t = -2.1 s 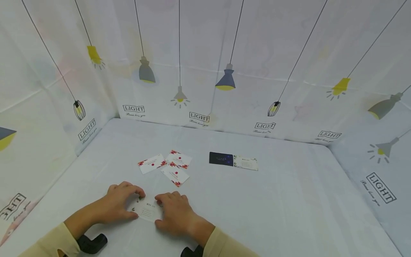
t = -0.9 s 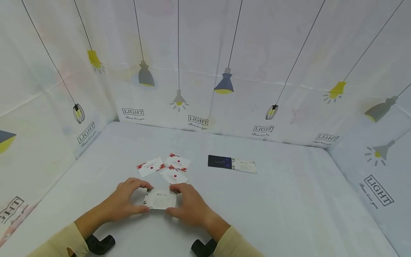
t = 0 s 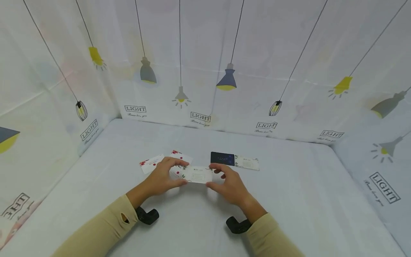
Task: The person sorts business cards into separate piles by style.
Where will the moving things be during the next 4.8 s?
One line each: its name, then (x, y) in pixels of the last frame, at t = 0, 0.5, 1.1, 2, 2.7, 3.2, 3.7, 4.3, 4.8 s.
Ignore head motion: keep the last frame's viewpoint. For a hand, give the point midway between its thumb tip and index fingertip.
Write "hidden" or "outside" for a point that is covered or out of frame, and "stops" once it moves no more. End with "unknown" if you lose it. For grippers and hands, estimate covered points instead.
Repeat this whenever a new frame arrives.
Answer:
cream business card with leaf pattern: (197, 174) (218, 167) (240, 162) (249, 160) stops
left hand: (193, 173) (213, 164) (233, 160) (242, 158) (242, 160) (242, 160) (242, 159) (241, 159) (236, 164)
right hand: (213, 174) (233, 168) (254, 163) (262, 160) (261, 160) stops

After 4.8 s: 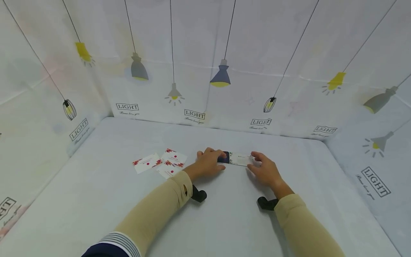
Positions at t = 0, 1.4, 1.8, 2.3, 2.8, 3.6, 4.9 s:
white business card with red flowers: (169, 171) (169, 171) (169, 171) (171, 173) (171, 174) (174, 179) (187, 171)
left hand: (230, 162) (184, 168) (176, 167) (173, 167) (173, 170) (174, 175) (186, 169)
right hand: (254, 158) (198, 167) (189, 171) (183, 176) (183, 175) (189, 177) (202, 170)

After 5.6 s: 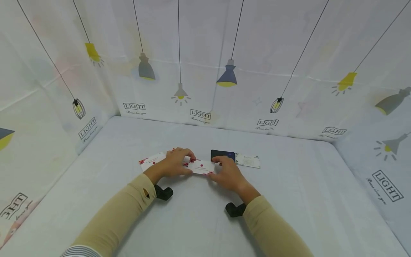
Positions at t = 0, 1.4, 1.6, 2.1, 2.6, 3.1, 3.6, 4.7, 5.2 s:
white business card with red flowers: (201, 167) (233, 165) (239, 165) (250, 165) (263, 164) (270, 164) (273, 164) stops
left hand: (199, 165) (225, 164) (230, 164) (241, 164) (253, 164) (260, 166) (266, 167) stops
right hand: (215, 166) (248, 165) (253, 165) (265, 165) (276, 166) (283, 165) (287, 165) stops

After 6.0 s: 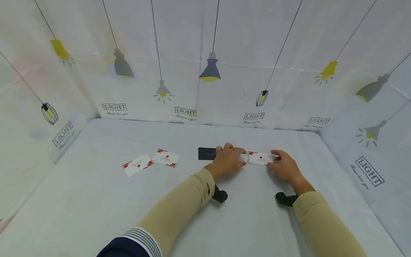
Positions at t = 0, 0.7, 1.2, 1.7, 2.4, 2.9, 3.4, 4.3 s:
white business card with red flowers: (166, 158) (166, 158) (166, 158) (166, 158) (166, 158) (166, 162) (171, 165) (178, 170)
left hand: (251, 157) (226, 157) (206, 163) (186, 158) (167, 154) (167, 157) (172, 161) (178, 165)
right hand: (273, 156) (248, 153) (220, 157) (201, 160) (186, 162) (185, 162) (185, 163) (192, 166)

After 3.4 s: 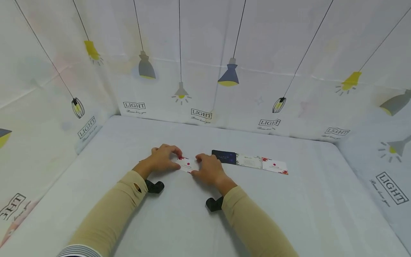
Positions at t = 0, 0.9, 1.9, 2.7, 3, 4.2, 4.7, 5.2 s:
white business card with red flowers: (187, 165) (194, 170) (193, 171) (194, 173) (194, 173) (195, 174) (200, 167) (214, 162)
left hand: (186, 161) (192, 165) (191, 169) (189, 168) (189, 168) (192, 166) (195, 162) (207, 158)
right hand: (199, 164) (206, 167) (207, 168) (209, 170) (209, 170) (209, 171) (215, 164) (229, 160)

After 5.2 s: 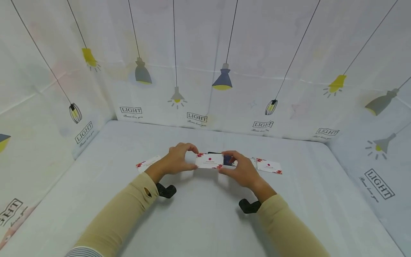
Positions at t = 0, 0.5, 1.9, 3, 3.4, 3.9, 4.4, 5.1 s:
white business card with red flowers: (209, 161) (229, 161) (268, 164) stops
left hand: (203, 159) (222, 159) (260, 161) (265, 167) (265, 167) (265, 168) (261, 165) (240, 159)
right hand: (225, 161) (245, 162) (284, 167) (285, 165) (285, 166) (284, 166) (283, 166) (273, 162)

